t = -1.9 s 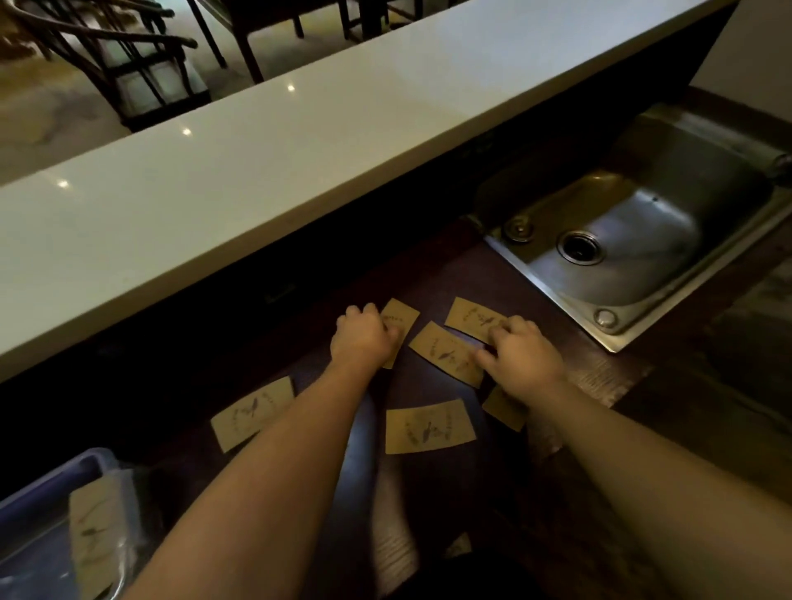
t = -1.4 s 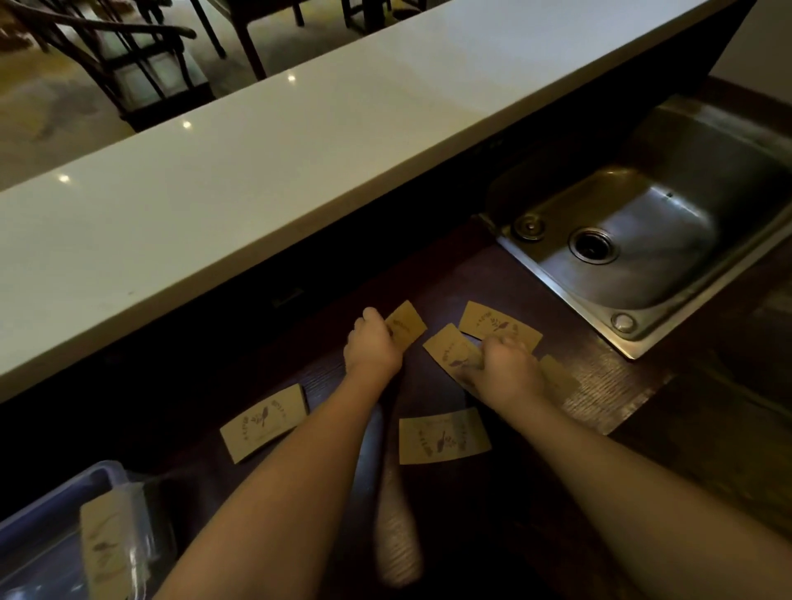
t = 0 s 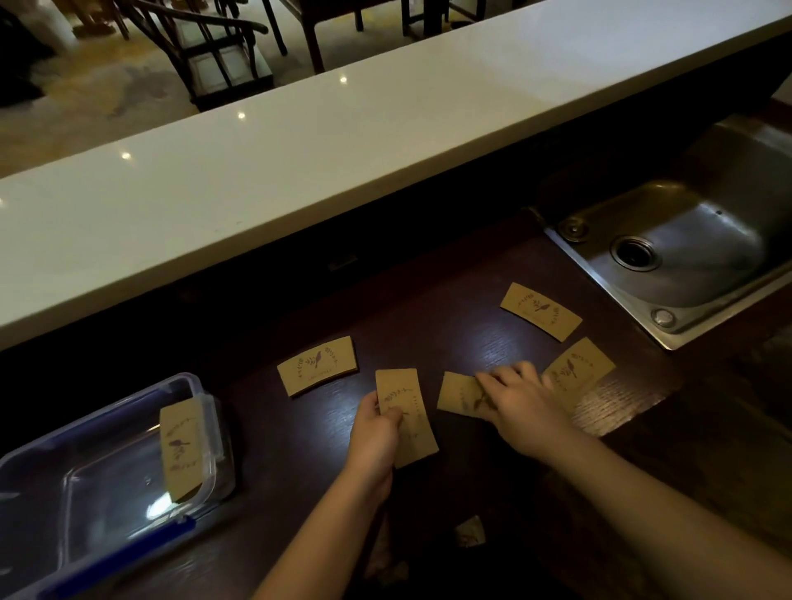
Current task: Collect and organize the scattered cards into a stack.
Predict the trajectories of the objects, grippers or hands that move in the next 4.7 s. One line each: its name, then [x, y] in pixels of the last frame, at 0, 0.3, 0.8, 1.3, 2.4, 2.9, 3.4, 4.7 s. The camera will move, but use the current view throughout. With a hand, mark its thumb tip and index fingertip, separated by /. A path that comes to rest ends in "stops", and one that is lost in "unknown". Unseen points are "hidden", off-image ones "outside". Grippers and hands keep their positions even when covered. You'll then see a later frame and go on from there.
brown printed card: [470, 397] [468, 391] [424, 408] [432, 418] hidden hidden hidden hidden
brown printed card: [575, 371] [575, 371] [575, 371] [572, 372] [446, 421] [421, 411] hidden hidden
brown printed card: [541, 310] [541, 310] [541, 310] [541, 310] [541, 310] [537, 309] [448, 395] [312, 358]
left hand: [398, 409]/[402, 389] [392, 408]/[398, 390] [422, 413]/[435, 395] [422, 414]/[436, 403] [435, 414]/[451, 402] [411, 403]/[426, 392] [404, 392]/[422, 365] [286, 367]/[259, 363]
right hand: [483, 406]/[477, 364] [471, 384]/[466, 386] [424, 409]/[438, 394] [556, 383]/[624, 353] [443, 385]/[448, 366] [552, 322]/[572, 318] [454, 369]/[438, 339] [321, 345]/[344, 321]

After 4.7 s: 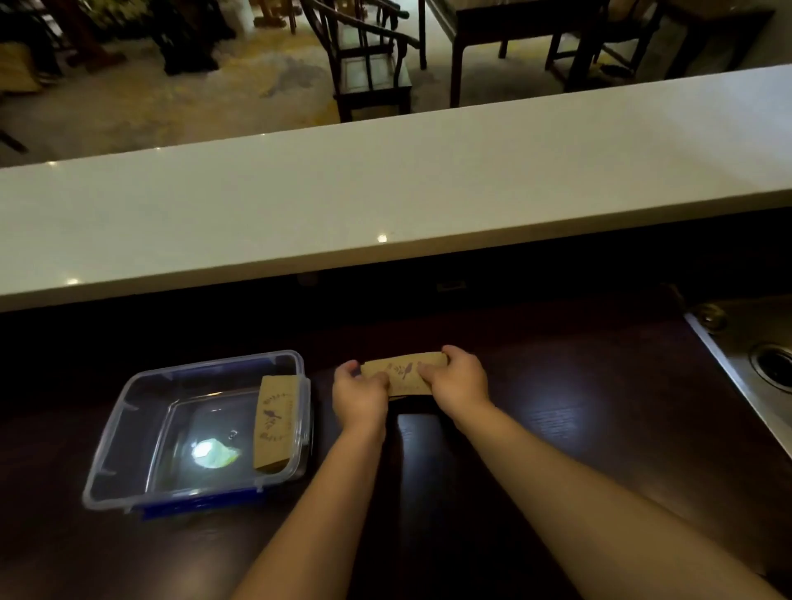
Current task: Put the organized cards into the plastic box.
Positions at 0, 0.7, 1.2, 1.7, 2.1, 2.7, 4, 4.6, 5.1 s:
brown printed card: [405, 372] [405, 382] [409, 393] [426, 423] [429, 425] [378, 428] [221, 424] [237, 430] [226, 438]
left hand: [381, 374]/[356, 361] [394, 394]/[373, 373] [393, 410]/[371, 372] [410, 438]/[391, 394] [409, 437]/[393, 397] [384, 461]/[363, 439] [224, 415]/[227, 417] [238, 423]/[238, 423] [225, 411]/[223, 421]
right hand: [420, 364]/[444, 346] [415, 385]/[432, 370] [423, 400]/[434, 350] [440, 433]/[452, 382] [442, 433]/[444, 387] [391, 430]/[386, 408] [288, 410]/[310, 377] [288, 417]/[297, 389] [280, 413]/[297, 394]

